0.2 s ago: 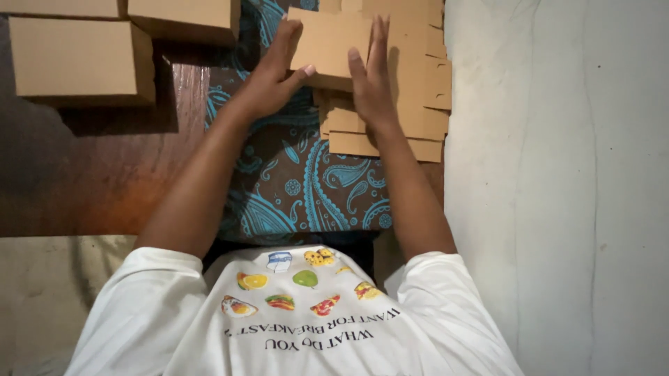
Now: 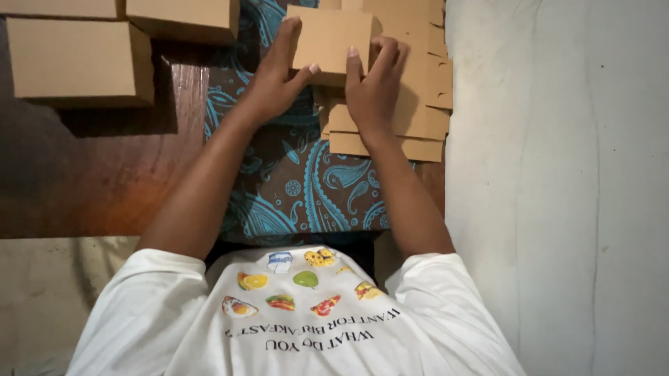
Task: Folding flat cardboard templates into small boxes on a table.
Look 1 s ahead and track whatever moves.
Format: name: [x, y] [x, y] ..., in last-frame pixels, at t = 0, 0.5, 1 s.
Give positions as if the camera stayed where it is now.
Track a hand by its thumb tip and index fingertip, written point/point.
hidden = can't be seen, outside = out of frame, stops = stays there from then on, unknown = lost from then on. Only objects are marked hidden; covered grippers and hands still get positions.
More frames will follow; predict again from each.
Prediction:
small folded brown cardboard box: [332, 46] [322, 35] [332, 36]
left hand: [316, 69]/[298, 21] [301, 54]/[285, 7] [324, 99]/[331, 91]
right hand: [356, 54]/[371, 50] [353, 53]/[359, 51] [382, 54]/[397, 20]

